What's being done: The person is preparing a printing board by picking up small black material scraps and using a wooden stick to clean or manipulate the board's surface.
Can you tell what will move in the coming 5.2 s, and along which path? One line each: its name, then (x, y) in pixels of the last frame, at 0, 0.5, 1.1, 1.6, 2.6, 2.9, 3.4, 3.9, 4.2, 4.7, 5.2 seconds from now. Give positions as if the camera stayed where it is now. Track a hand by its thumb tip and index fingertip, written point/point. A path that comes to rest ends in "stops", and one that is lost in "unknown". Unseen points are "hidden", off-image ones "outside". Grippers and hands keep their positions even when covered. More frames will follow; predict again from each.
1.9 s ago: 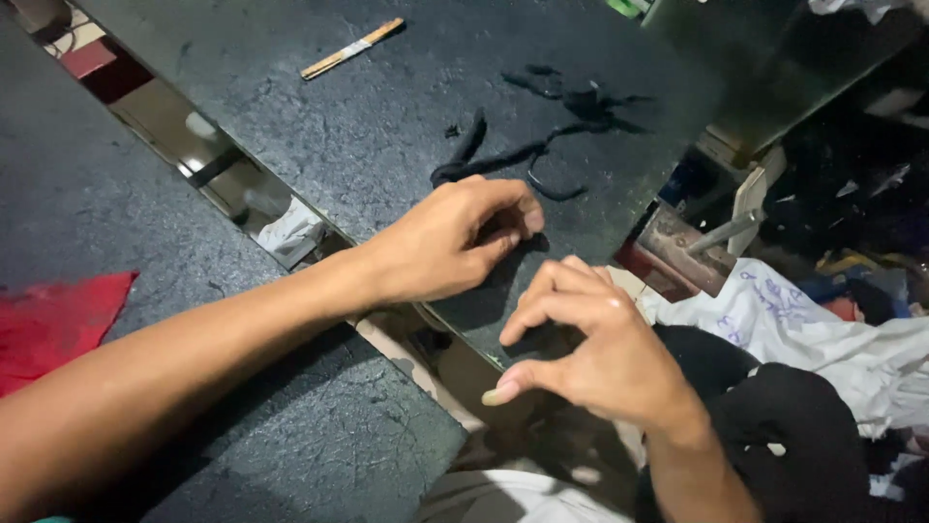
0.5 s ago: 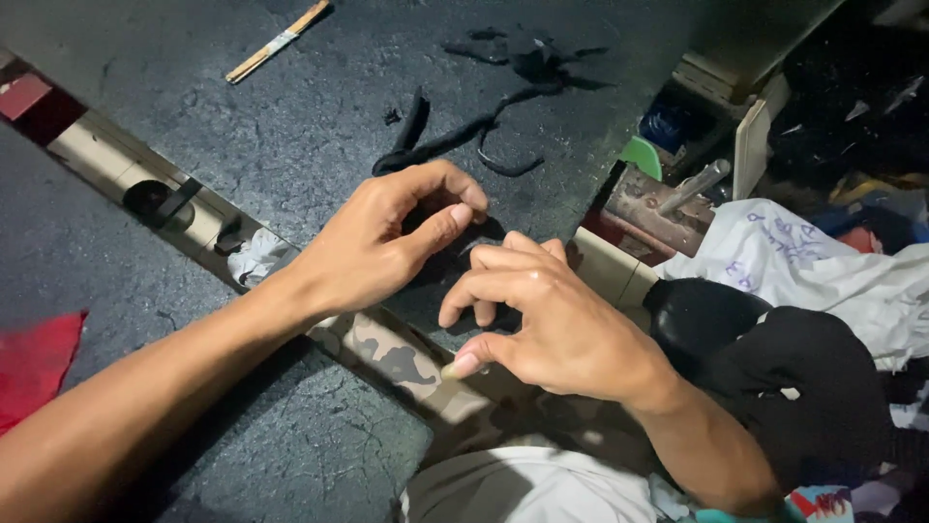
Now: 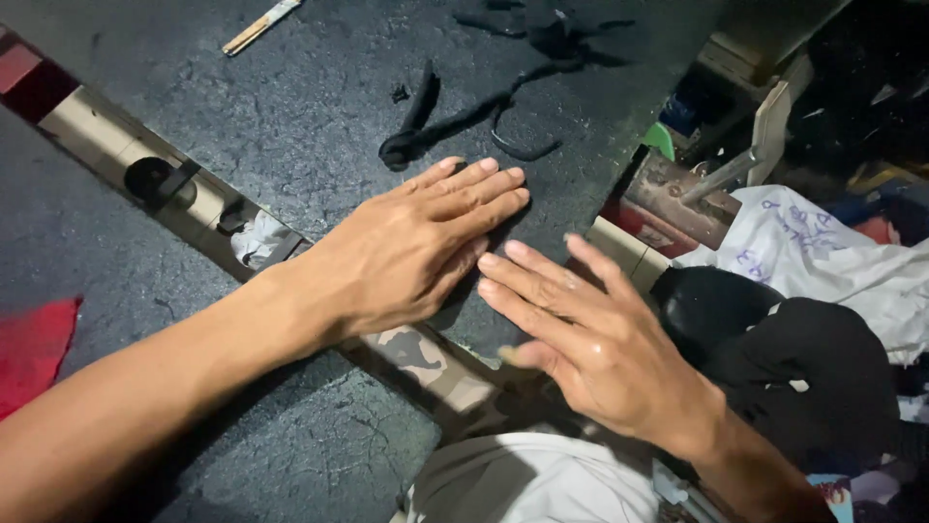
thick black fabric scrap: (417, 131) (417, 131) (417, 131) (414, 137) (514, 70) (523, 141) (533, 226) (543, 217) (507, 183) (531, 227) (519, 167)
left hand: (482, 249)/(526, 191) (479, 197)/(486, 176) (429, 148)/(457, 130) outside (369, 84)/(357, 38) (266, 21)/(255, 4) (286, 29)/(269, 18) (286, 35)/(268, 24) (284, 34)/(267, 25) (291, 41)/(272, 33) (294, 45)/(275, 37)
right hand: (512, 339)/(481, 284) (505, 320)/(486, 248) (503, 230)/(490, 155) (412, 144)/(408, 136) (500, 57)/(500, 28) (525, 113)/(566, 124) (517, 236)/(499, 219) (494, 206)/(492, 222) (466, 177)/(463, 197) (486, 215)/(483, 236) (468, 172)/(473, 183)

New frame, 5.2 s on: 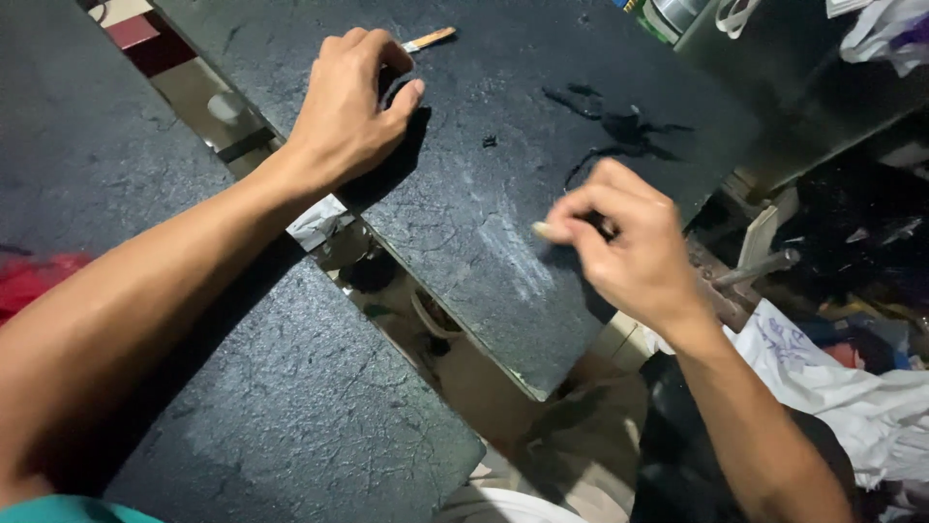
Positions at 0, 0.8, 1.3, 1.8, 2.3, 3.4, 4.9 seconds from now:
thick black fabric scrap: (597, 225) (576, 221) (589, 241) (593, 229) (568, 232) (577, 203) (545, 224)
left hand: (417, 84)/(402, 74) (429, 95)/(416, 88) (424, 91)/(413, 83) (422, 90)/(413, 87) (426, 92)/(417, 91) (425, 91)/(418, 87) (438, 98)/(428, 94)
right hand: (551, 220)/(556, 230) (541, 213)/(537, 231) (547, 229)/(547, 251) (560, 219)/(555, 240) (529, 224)/(532, 248) (547, 194)/(546, 209) (506, 219)/(516, 233)

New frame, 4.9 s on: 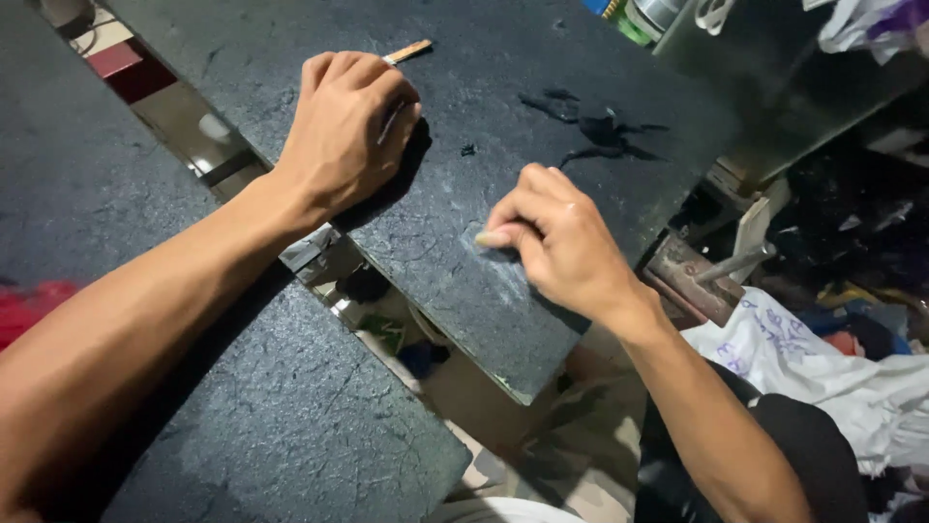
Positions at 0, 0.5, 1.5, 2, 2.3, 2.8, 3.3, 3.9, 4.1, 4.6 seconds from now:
thick black fabric scrap: (525, 230) hidden hidden (620, 159) (576, 128) (611, 137) (594, 136) (535, 184) (520, 192) (520, 192)
left hand: (417, 111)/(407, 107) (427, 118)/(413, 123) (463, 161)/(474, 143) (446, 152)/(445, 141) (456, 138)/(443, 134) (452, 135)/(436, 133) (392, 118)/(422, 103) (476, 141)/(438, 142) (452, 140)/(458, 138) (459, 130)/(459, 138)
right hand: (487, 226)/(498, 239) (500, 227)/(514, 253) (505, 195)/(513, 205) (568, 140)/(577, 144) (523, 119)/(543, 116) (571, 108)/(577, 125) (557, 130)/(553, 118) (505, 183)/(511, 185) (530, 157)/(505, 157) (638, 246)/(627, 223)

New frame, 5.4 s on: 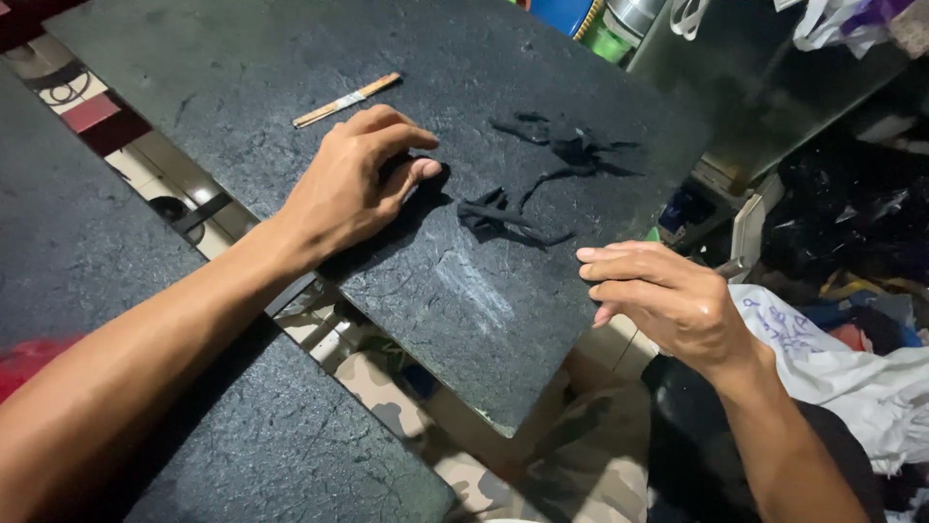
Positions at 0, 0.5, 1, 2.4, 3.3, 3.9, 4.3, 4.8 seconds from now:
left hand: (431, 163)/(438, 148) (430, 167)/(435, 149) (440, 171)/(440, 152) (447, 177)/(440, 150) stops
right hand: (589, 303)/(594, 300) (600, 316)/(607, 300) (592, 303)/(594, 303) (574, 322)/(583, 306) (591, 298)/(602, 311) (597, 281)/(602, 307) (607, 247)/(609, 251) (621, 306)/(611, 290)

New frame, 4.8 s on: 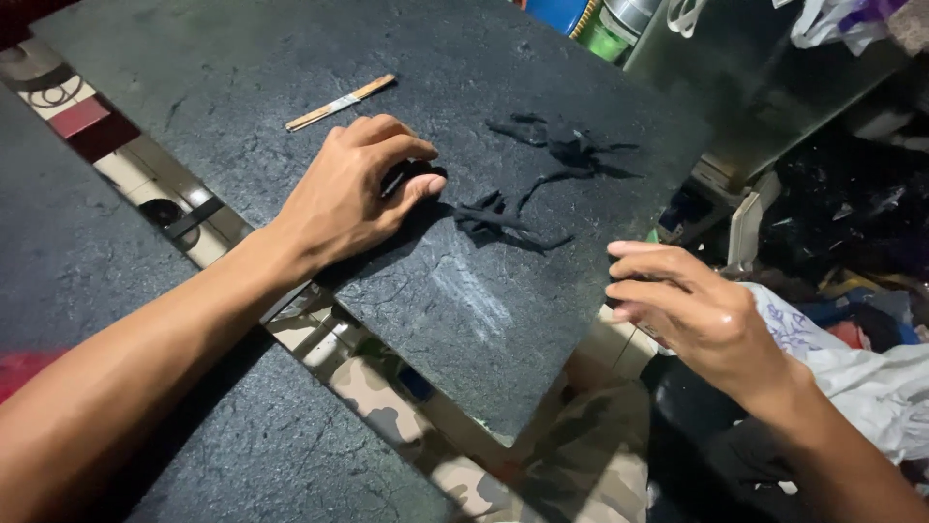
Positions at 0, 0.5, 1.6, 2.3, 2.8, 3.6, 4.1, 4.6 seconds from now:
right hand: (622, 311)/(611, 295) (603, 305)/(611, 302) (615, 266)/(611, 297) (635, 257)/(620, 287) (623, 300)/(599, 275) (596, 282)/(612, 287) (622, 260)/(634, 290) (683, 189)/(659, 217)

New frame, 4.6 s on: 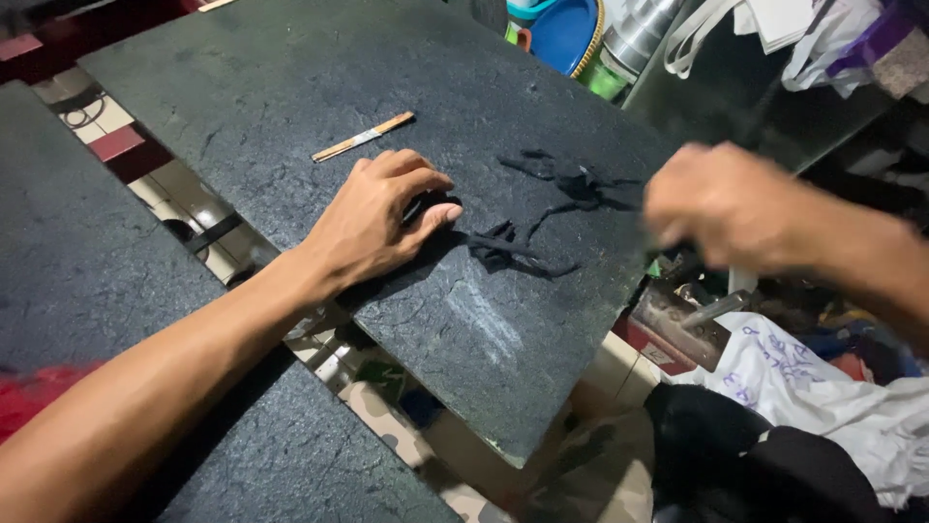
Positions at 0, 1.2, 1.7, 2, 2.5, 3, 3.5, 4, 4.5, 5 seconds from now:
left hand: (457, 214)/(451, 188) (461, 218)/(453, 191) (460, 217)/(455, 193) (463, 220)/(456, 192) (444, 177)/(441, 169) (371, 121)/(391, 134) (355, 116)/(380, 125) (355, 115)/(380, 128) (363, 114)/(386, 134) (366, 116)/(387, 136)
right hand: (682, 220)/(661, 246) (626, 287)/(632, 302) (624, 301)/(621, 304) (677, 248)/(646, 290) (674, 227)/(657, 233) (455, 181)/(484, 175) (423, 203)/(442, 210) (426, 193)/(436, 196) (491, 89)/(518, 68) (517, 30)/(540, 73)

